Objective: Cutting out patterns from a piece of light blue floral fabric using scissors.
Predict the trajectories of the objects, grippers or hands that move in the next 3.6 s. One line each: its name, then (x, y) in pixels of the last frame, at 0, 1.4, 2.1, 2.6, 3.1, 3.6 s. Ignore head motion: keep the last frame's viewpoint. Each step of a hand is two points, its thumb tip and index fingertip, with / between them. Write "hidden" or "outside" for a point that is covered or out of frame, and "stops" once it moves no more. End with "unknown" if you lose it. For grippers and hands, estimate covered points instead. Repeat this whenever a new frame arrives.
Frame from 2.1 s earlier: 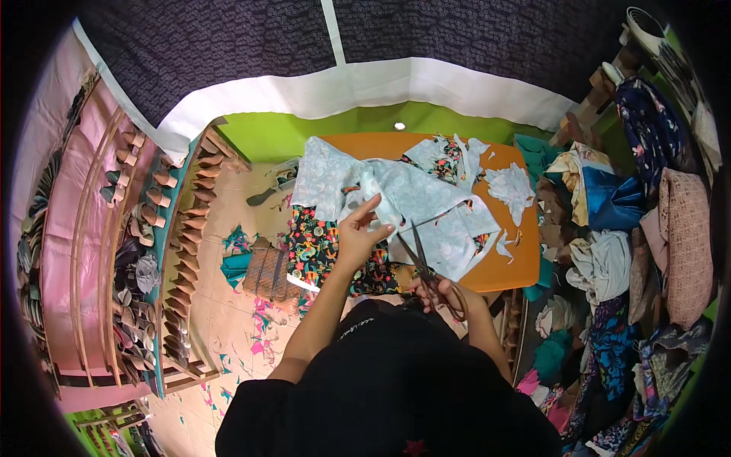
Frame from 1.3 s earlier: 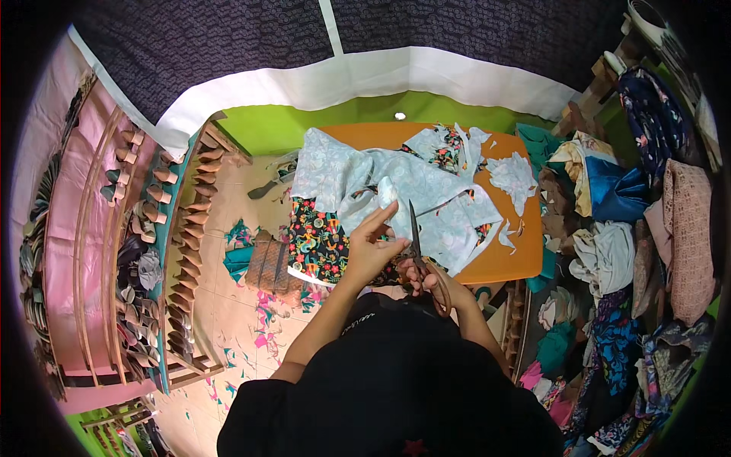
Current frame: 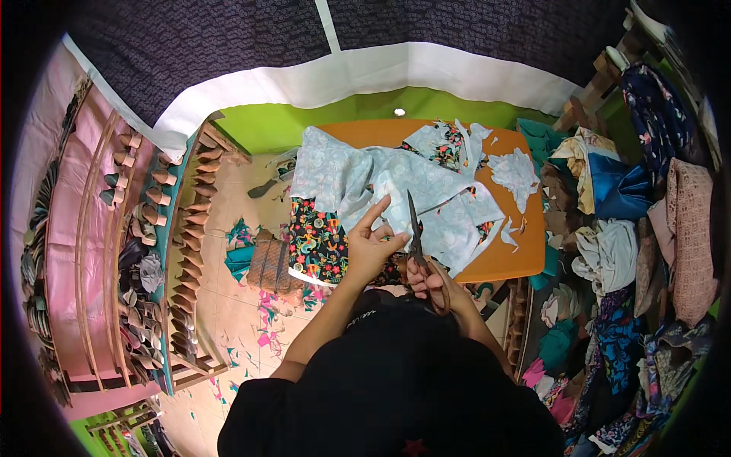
left hand: (406, 237)/(389, 199) (395, 219)/(380, 193) (396, 224)/(382, 194) stops
right hand: (414, 280)/(412, 270) (414, 263)/(403, 266) (414, 252)/(406, 269) (414, 257)/(408, 267) stops

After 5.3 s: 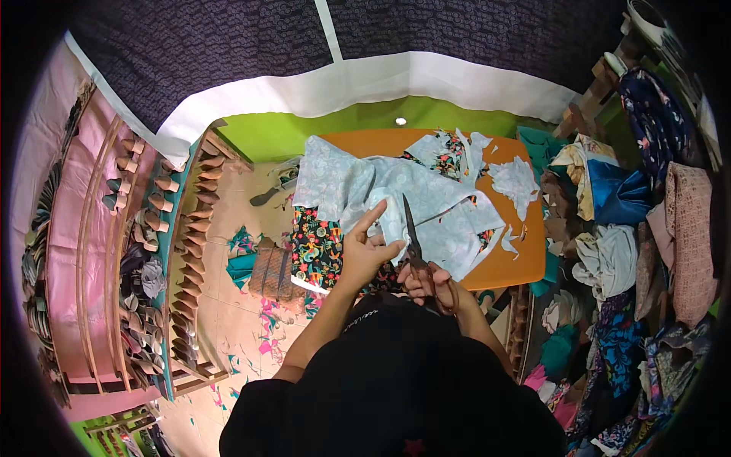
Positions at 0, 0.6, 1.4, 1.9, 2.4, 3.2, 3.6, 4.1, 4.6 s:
left hand: (400, 244)/(383, 205) (389, 243)/(369, 201) (395, 244)/(376, 205) (396, 244)/(381, 209) (398, 245)/(381, 210) (396, 251)/(379, 211) (397, 249)/(378, 207) (395, 249)/(376, 206) (386, 235)/(371, 199)
right hand: (417, 279)/(407, 278) (421, 285)/(407, 285) (419, 263)/(404, 278) (416, 283)/(399, 278) (411, 279)/(399, 281) (414, 279)/(400, 283) (414, 280)/(406, 286) (414, 283)/(406, 285) (427, 278)/(406, 282)

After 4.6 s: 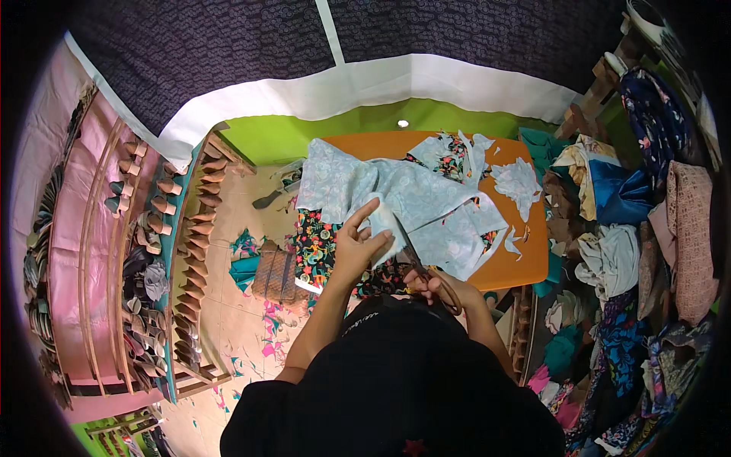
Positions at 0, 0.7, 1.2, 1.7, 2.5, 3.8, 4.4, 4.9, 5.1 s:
large metal scissors: (418, 266) (436, 228) (455, 217) (467, 232) (446, 218) (425, 279) (408, 263) (405, 252) (404, 254)
left hand: (390, 237)/(375, 202) (352, 227)/(358, 201) (364, 223)/(388, 214) (369, 230)/(384, 218) (345, 210)/(384, 209) (399, 220)/(394, 209) (385, 222)/(378, 213) (383, 221)/(377, 204) (380, 220)/(375, 203)
right hand: (431, 280)/(410, 284) (417, 247)/(408, 235) (419, 223)/(437, 223) (447, 225)/(445, 227) (407, 241)/(429, 232) (443, 290)/(422, 300) (431, 271)/(395, 279) (421, 265)/(394, 273) (418, 268)/(396, 276)

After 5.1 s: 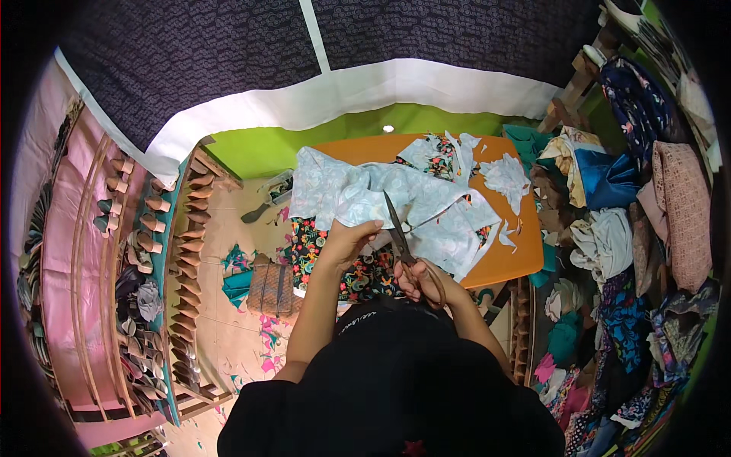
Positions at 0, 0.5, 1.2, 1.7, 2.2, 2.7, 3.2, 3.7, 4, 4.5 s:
left hand: (378, 221)/(372, 205) (379, 222)/(406, 229) (382, 218)/(384, 211) (388, 229)/(384, 214) (387, 233)/(382, 212) (386, 235)/(379, 212) (390, 244)/(388, 225) (392, 245)/(388, 225) (392, 244)/(388, 222) (390, 244)/(388, 233)
right hand: (422, 264)/(399, 276) (412, 274)/(402, 284) (432, 279)/(397, 282) (446, 272)/(397, 283) (458, 271)/(401, 283) (452, 277)/(408, 286) (458, 276)/(398, 278) (459, 271)/(392, 274) (457, 276)/(397, 279) (432, 276)/(402, 278)

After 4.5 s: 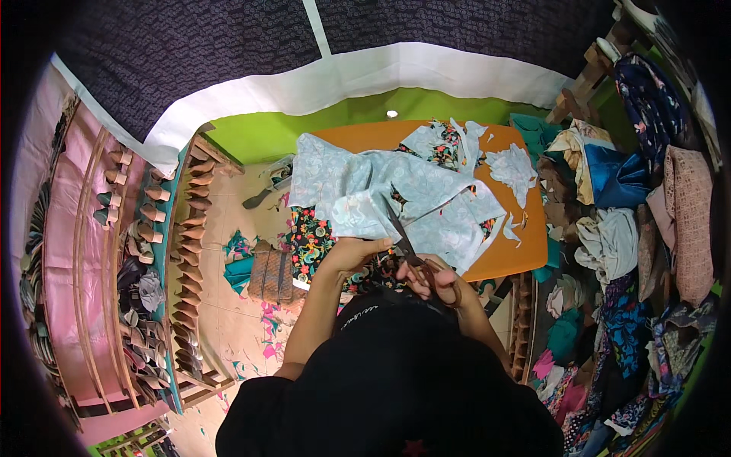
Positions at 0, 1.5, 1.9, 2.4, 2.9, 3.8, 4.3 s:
left hand: (391, 239)/(389, 225) (391, 225)/(388, 218) (376, 214)/(374, 208) (388, 222)/(381, 209) stops
right hand: (433, 275)/(402, 274) (434, 270)/(395, 262) (432, 278)/(394, 267) (442, 266)/(394, 260) (430, 265)/(394, 262) (425, 267)/(404, 257) (423, 265)/(407, 262)

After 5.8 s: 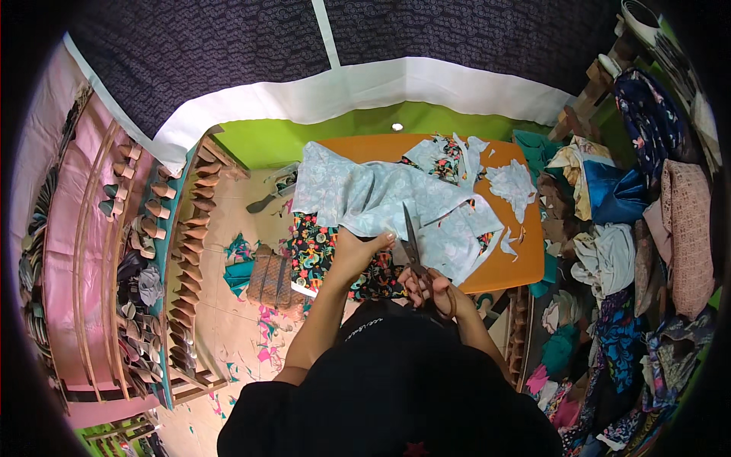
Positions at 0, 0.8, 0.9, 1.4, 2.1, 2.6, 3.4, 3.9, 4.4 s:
left hand: (391, 233)/(387, 227) (401, 241)/(392, 241) (402, 238)/(394, 233) (404, 242)/(401, 233) (395, 232)/(391, 228) (388, 230)/(384, 226) (395, 240)/(391, 234) (394, 240)/(390, 235) (386, 230)/(382, 225)
right hand: (447, 285)/(405, 283) (431, 278)/(406, 281) (437, 286)/(405, 282) (434, 272)/(398, 267) (418, 280)/(412, 283) (426, 284)/(423, 289) (429, 277)/(418, 284) (430, 278)/(420, 281) (411, 273)/(418, 281)

